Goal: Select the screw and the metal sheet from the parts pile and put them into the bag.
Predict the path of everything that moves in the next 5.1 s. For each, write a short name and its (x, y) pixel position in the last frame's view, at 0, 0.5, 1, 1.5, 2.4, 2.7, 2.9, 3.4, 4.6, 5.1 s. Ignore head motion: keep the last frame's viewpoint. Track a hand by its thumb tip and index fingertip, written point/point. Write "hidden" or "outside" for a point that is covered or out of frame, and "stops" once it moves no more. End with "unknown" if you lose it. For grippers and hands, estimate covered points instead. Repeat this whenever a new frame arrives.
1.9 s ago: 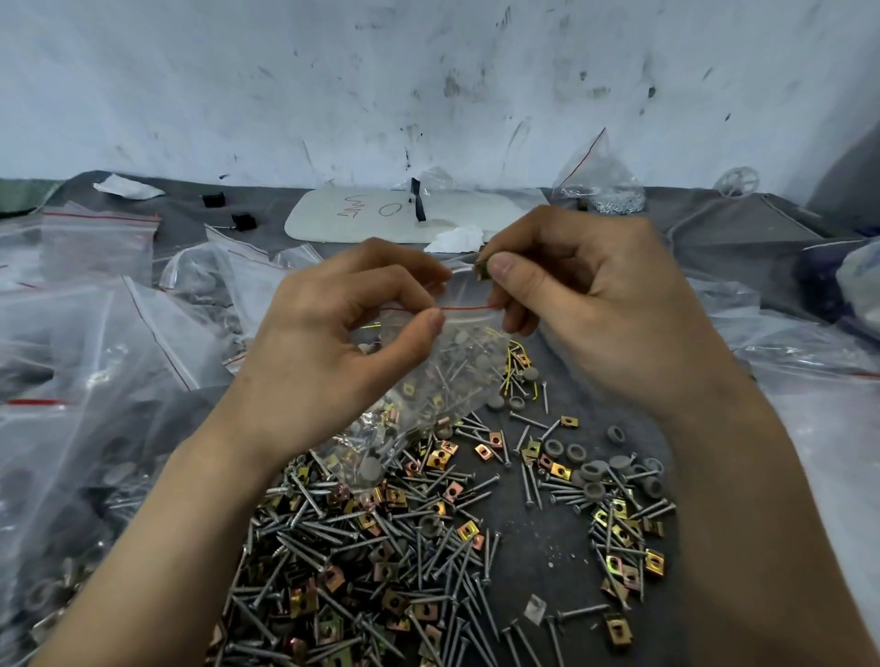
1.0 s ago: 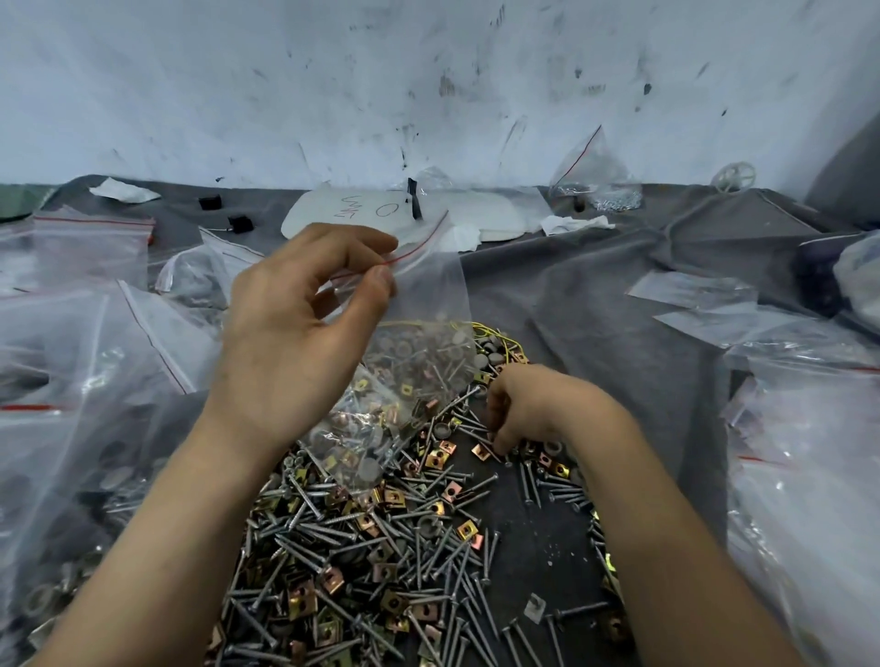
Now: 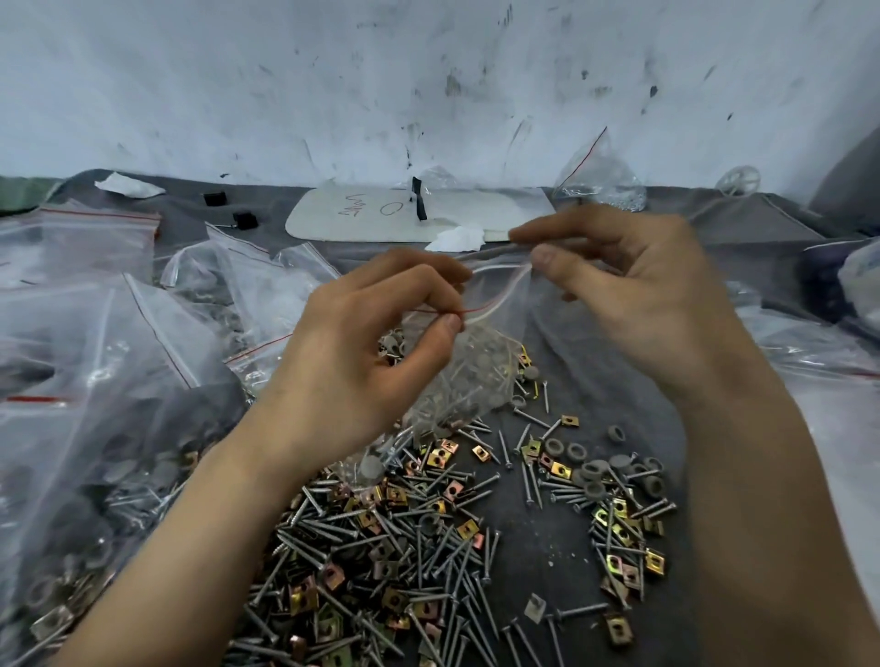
clear zip bag with red seal (first): (461, 351) (441, 329) (447, 336) (455, 354) (426, 316) (424, 316) (426, 316) (460, 348) (446, 334) (461, 353)
silver screw: (531, 419) (529, 366) (527, 308) (525, 246) hidden hidden hidden hidden hidden hidden
silver screw: hidden hidden hidden hidden hidden hidden (469, 376) (487, 278) hidden hidden
silver screw: hidden hidden hidden hidden hidden hidden hidden hidden (515, 269) (482, 270)
left hand: (459, 312)/(458, 327) (429, 295)/(437, 308) (436, 306)/(443, 321) (453, 321)/(459, 338) (407, 285)/(417, 297) (409, 288)/(420, 296) (413, 286)/(426, 298) (455, 313)/(460, 327) (439, 302)/(451, 313) (461, 319)/(466, 332)
right hand: (524, 251)/(509, 236) (515, 415)/(502, 407) (517, 400)/(508, 398) (530, 214)/(554, 195) (465, 430)/(461, 410) (452, 427)/(454, 410) (471, 375)/(469, 370) (474, 232)/(489, 213) (525, 273)/(523, 269) (493, 261)/(469, 247)

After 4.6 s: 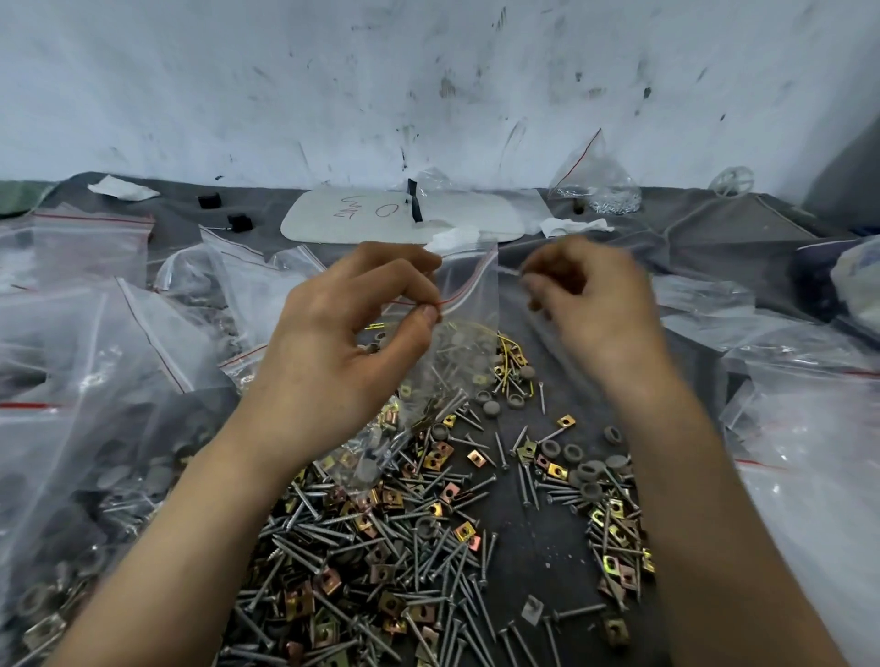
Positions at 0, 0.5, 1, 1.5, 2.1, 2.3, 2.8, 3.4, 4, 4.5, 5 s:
clear zip bag with red seal (first): (440, 337) (455, 355) (413, 320) (436, 332) (453, 346) (436, 326) (419, 321) (447, 346) (418, 320) (417, 325) (433, 336)
silver screw: (510, 271) (476, 273) hidden hidden hidden hidden hidden hidden hidden hidden hidden
silver screw: hidden hidden hidden (505, 362) (509, 245) hidden hidden hidden hidden hidden hidden
left hand: (433, 305)/(445, 315) (455, 321)/(461, 335) (395, 285)/(409, 288) (430, 299)/(443, 307) (450, 309)/(455, 322) (427, 294)/(438, 300) (410, 286)/(424, 293) (443, 306)/(449, 319) (407, 285)/(419, 293) (405, 286)/(418, 297) (429, 299)/(441, 310)
right hand: (520, 275)/(518, 271) (488, 263)/(464, 250) (453, 441)/(452, 420) (485, 334)/(497, 320) (525, 202)/(526, 225) (478, 330)/(477, 343) (471, 402)/(459, 402) (470, 227)/(488, 213) (460, 409)/(448, 400) (441, 403)/(432, 391) (516, 258)/(526, 240)

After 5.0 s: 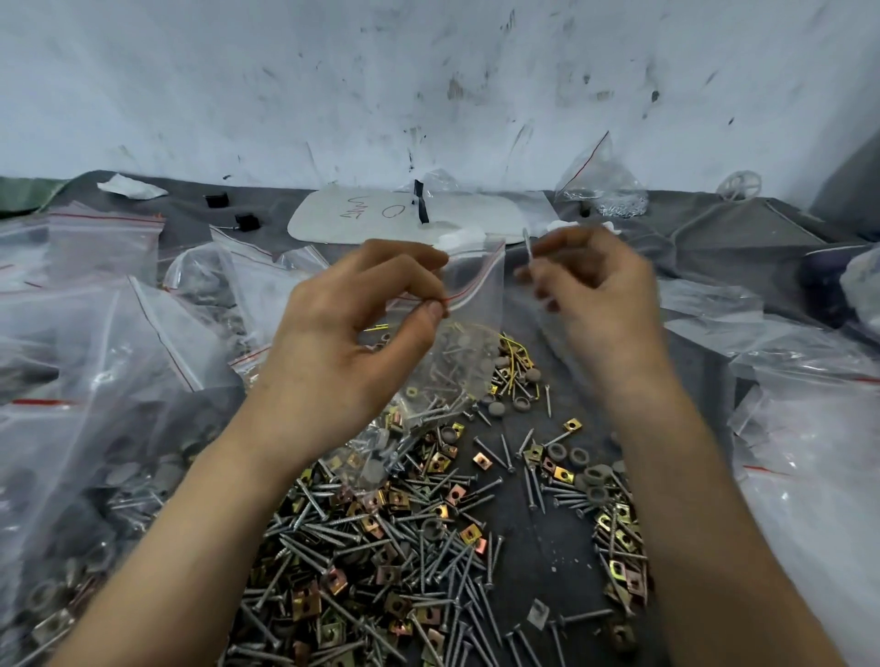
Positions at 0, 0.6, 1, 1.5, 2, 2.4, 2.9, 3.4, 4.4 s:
clear zip bag with red seal (first): (443, 338) (459, 355) (449, 343) (450, 346) (462, 360) (459, 352) (454, 350) (457, 360) (442, 342)
silver screw: (528, 246) (458, 267) hidden hidden hidden hidden hidden hidden hidden
gray plastic cap: (496, 408) (496, 408) (496, 408) (501, 336) (506, 264) hidden hidden hidden hidden
gray plastic cap: (521, 403) (521, 403) (521, 403) (521, 403) (521, 403) (521, 403) (505, 329) (490, 256) hidden
left hand: (440, 302)/(451, 312) (458, 314)/(464, 325) (441, 305)/(452, 316) (445, 309)/(453, 320) (462, 320)/(474, 329) (458, 312)/(465, 326) (451, 311)/(458, 322) (459, 318)/(469, 327) (436, 303)/(447, 314)
right hand: (525, 261)/(535, 243) (476, 268)/(466, 258) (506, 358)/(498, 360) (494, 405)/(477, 391) (509, 258)/(516, 249) (529, 321)/(524, 315) (523, 403)/(515, 397) (483, 254)/(498, 238) (484, 397)/(475, 387)

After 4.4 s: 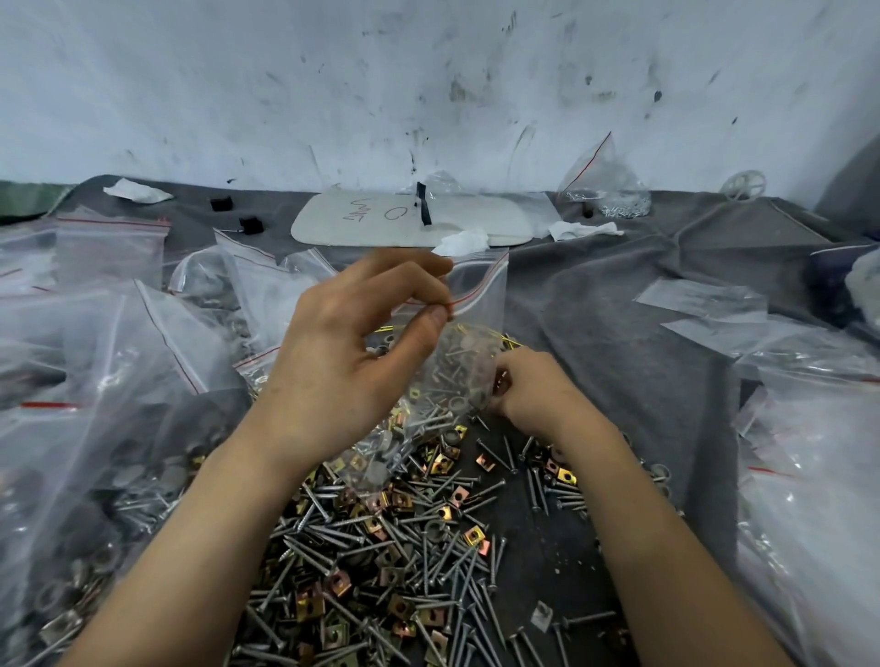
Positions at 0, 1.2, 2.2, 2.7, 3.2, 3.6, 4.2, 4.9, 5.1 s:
clear zip bag with red seal (first): (444, 344) (436, 340) (442, 346) (406, 329) (436, 340) (469, 369) (460, 358) stops
gray plastic cap: hidden hidden hidden hidden (500, 351) (504, 299) hidden hidden hidden
gray plastic cap: (538, 377) (538, 377) (538, 377) (538, 377) (538, 377) (538, 377) (537, 374) (494, 269) hidden
left hand: (438, 305)/(449, 316) (429, 298)/(444, 302) (439, 304)/(452, 309) (395, 280)/(412, 280) (432, 296)/(446, 301) (466, 322)/(474, 329) (461, 313)/(465, 328) (460, 317)/(471, 332) (454, 303)/(466, 315)
right hand: (487, 399)/(478, 388) (464, 387)/(462, 382) (540, 245)/(523, 233) (441, 440)/(445, 418) (489, 351)/(496, 340) (499, 254)/(514, 241) (531, 381)/(523, 372) (483, 267)/(493, 272) (498, 308)/(497, 293)

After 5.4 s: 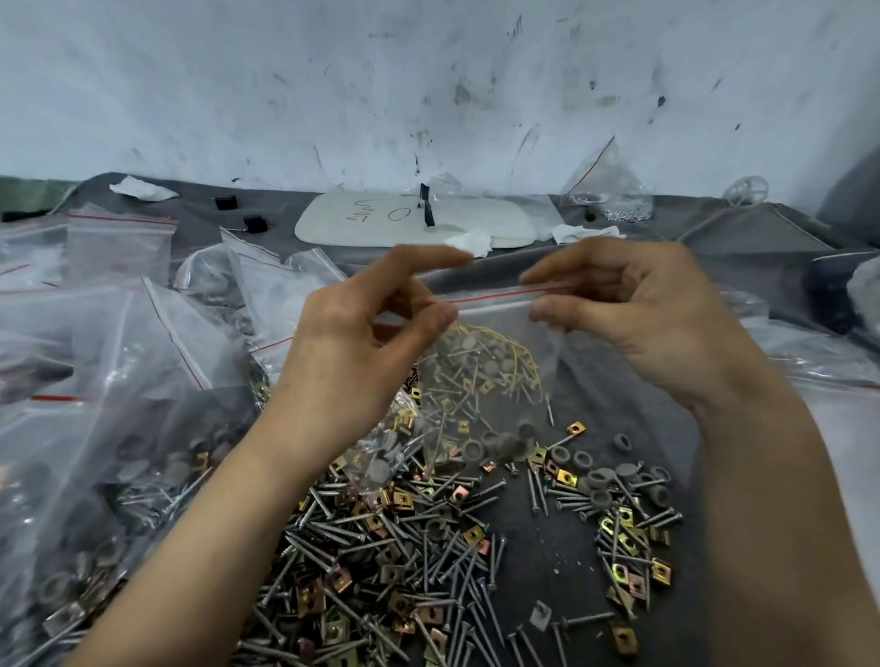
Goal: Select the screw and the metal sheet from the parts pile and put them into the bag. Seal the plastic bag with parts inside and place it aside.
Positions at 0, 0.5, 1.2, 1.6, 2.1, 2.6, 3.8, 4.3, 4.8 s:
clear zip bag with red seal (first): (487, 374) (484, 394) (481, 398) (472, 400) (471, 404) (472, 405) (816, 366) (830, 369) (824, 369)
left hand: (456, 310)/(480, 268) (462, 337)/(474, 219) (475, 348)/(469, 350) (466, 349)/(464, 355) (477, 361)/(465, 370) (502, 362)/(427, 385) (273, 256)/(278, 248) (296, 261)/(311, 255) (306, 261)/(327, 257)
right hand: (526, 316)/(522, 285) (521, 340)/(520, 325) (491, 344)/(499, 339) (466, 355)/(469, 351) (466, 366)/(481, 359) (506, 371)/(538, 361) (772, 362)/(741, 358) (799, 379)/(780, 367) (820, 377)/(802, 371)

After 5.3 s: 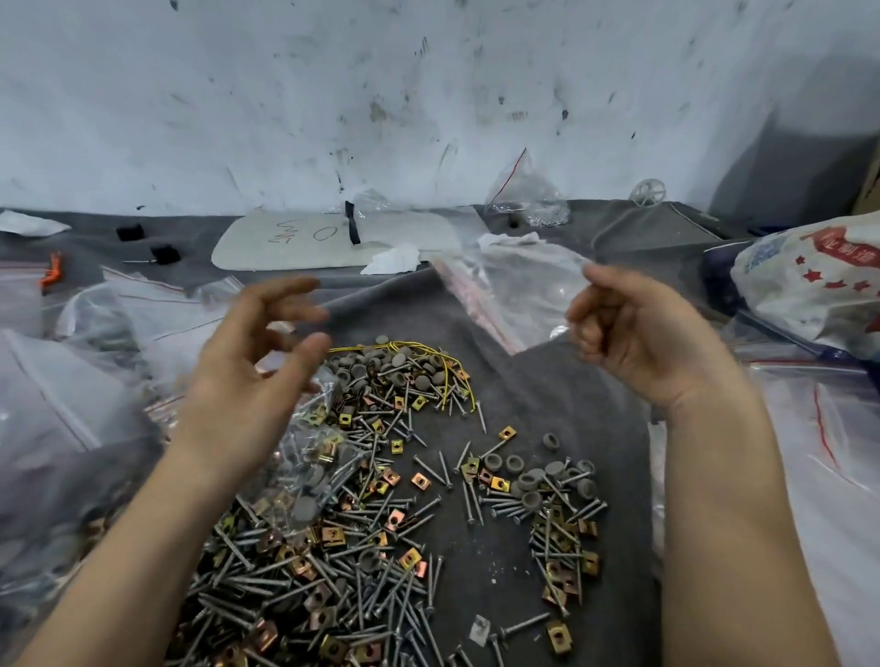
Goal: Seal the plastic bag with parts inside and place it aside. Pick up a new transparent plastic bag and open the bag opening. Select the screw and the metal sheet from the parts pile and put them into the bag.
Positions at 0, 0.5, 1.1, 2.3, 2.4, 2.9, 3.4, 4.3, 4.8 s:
clear zip bag with red seal (second): (512, 292) (457, 354) (433, 394) (372, 419) (378, 413) (392, 408) (372, 363) (381, 363) (381, 361)
left hand: (326, 332)/(324, 282) (436, 435)/(432, 333) (371, 365)/(390, 365) (303, 360)/(329, 369) (302, 357)/(328, 363) (351, 371)/(367, 385) (318, 331)/(338, 340) (341, 340)/(356, 347) (340, 334)/(354, 342)
right hand: (574, 267)/(573, 314) (505, 243)/(490, 287) (398, 325)/(388, 318) (460, 463)/(446, 451) (456, 462)/(446, 455) (446, 260)/(445, 247) (469, 312)/(449, 313) (473, 248)/(484, 240) (467, 243)/(448, 241)

